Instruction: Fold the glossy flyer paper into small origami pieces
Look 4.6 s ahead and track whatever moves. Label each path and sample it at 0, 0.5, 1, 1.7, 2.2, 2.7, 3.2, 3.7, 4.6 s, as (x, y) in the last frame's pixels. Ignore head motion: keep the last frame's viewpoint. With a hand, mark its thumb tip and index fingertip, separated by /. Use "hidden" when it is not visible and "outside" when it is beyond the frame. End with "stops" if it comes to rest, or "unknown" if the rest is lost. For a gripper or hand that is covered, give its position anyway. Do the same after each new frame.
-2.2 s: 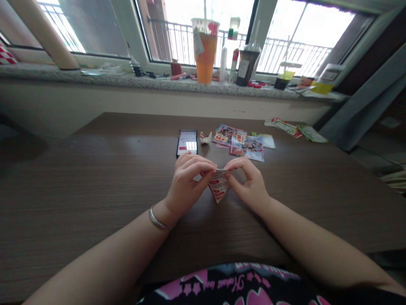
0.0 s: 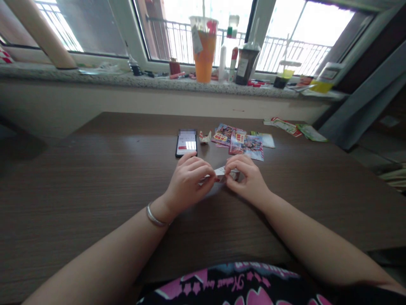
folded red-and-white flyer paper: (220, 174) (219, 170) (219, 166) (218, 170) (218, 166) (219, 167) (219, 161) (211, 163) (215, 165)
left hand: (216, 175)/(214, 181) (213, 171)/(210, 173) (208, 167)/(209, 167) (208, 168)/(209, 168) (212, 171)/(213, 170) (213, 173)/(213, 174) (207, 166)/(206, 157) (197, 160)/(184, 151) (215, 176)/(213, 153)
right hand: (229, 175)/(228, 177) (228, 173)/(228, 168) (232, 167)/(230, 167) (229, 170)/(228, 170) (227, 171)/(226, 172) (226, 173)/(226, 175) (234, 167)/(232, 170) (227, 174)/(225, 174) (227, 165)/(230, 159)

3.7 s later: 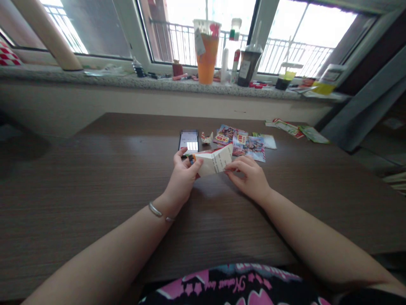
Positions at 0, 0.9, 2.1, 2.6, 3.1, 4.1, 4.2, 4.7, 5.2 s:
folded red-and-white flyer paper: (214, 162) (218, 163) (225, 168) (223, 167) (222, 167) (222, 168) (223, 167) (222, 166) (218, 170)
left hand: (200, 158)/(187, 150) (217, 174)/(216, 151) (224, 187)/(225, 166) (212, 167)/(215, 163) (205, 167)/(211, 166) (213, 175)/(214, 167) (211, 171)/(212, 162) (207, 161)/(211, 159) (190, 156)/(202, 166)
right hand: (229, 172)/(227, 172) (230, 163)/(232, 157) (236, 159)/(228, 151) (236, 156)/(229, 152) (236, 156)/(229, 155) (232, 170)/(234, 167) (231, 169)/(235, 168) (230, 168)/(234, 171) (230, 171)/(232, 169)

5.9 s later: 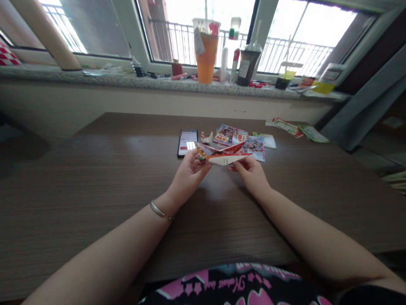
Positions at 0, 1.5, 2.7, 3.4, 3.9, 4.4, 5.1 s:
folded red-and-white flyer paper: (222, 156) (218, 161) (218, 162) (218, 164) (218, 168) (220, 172) (218, 177)
left hand: (214, 165)/(208, 150) (221, 170)/(218, 169) (222, 175)/(221, 167) (218, 164)/(214, 167) (216, 166)/(213, 166) (219, 170)/(218, 170) (217, 170)/(217, 168)
right hand: (232, 161)/(231, 159) (223, 167)/(227, 169) (217, 175)/(223, 170) (221, 171)/(224, 168) stops

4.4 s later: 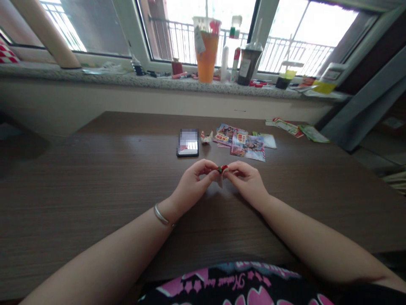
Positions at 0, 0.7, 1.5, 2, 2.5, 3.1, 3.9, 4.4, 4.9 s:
left hand: (220, 173)/(218, 173) (217, 173)/(217, 171) (218, 176)/(217, 175) (219, 175)/(220, 174) (216, 180)/(218, 179) (218, 179)/(219, 179) (220, 176)/(219, 174) (218, 180)/(219, 174) (212, 182)/(218, 178)

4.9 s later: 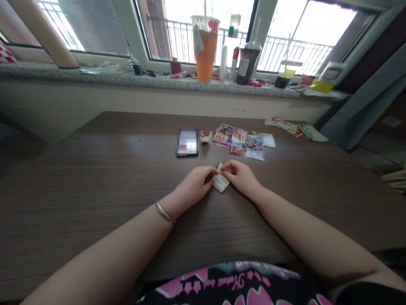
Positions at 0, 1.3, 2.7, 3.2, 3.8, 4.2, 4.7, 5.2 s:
folded red-and-white flyer paper: (220, 179) (221, 174) (220, 169) (221, 170) (221, 169) (218, 170) (217, 177) (217, 179)
left hand: (212, 181)/(218, 176) (213, 182)/(220, 175) (220, 189)/(222, 173) (219, 191)/(222, 173) (216, 190)/(218, 171) (211, 179)/(214, 175) (210, 181)/(215, 174) (209, 177)/(208, 179)
right hand: (222, 173)/(222, 172) (219, 185)/(221, 169) (224, 172)/(218, 166) (223, 171)/(219, 160) (226, 167)/(223, 158) (220, 178)/(221, 171) (221, 187)/(220, 180) (225, 178)/(225, 180)

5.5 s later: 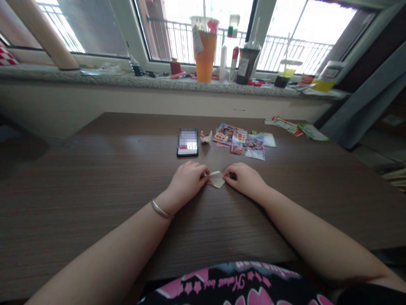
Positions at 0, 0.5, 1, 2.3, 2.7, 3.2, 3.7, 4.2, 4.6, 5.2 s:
left hand: (208, 178)/(207, 176) (208, 178)/(210, 175) (209, 180)/(210, 178) (200, 176)/(197, 178) (200, 178)/(199, 179) (209, 180)/(206, 181) (208, 180)/(206, 180) (205, 178)/(211, 181) (214, 180)/(213, 181) (209, 180)/(209, 180)

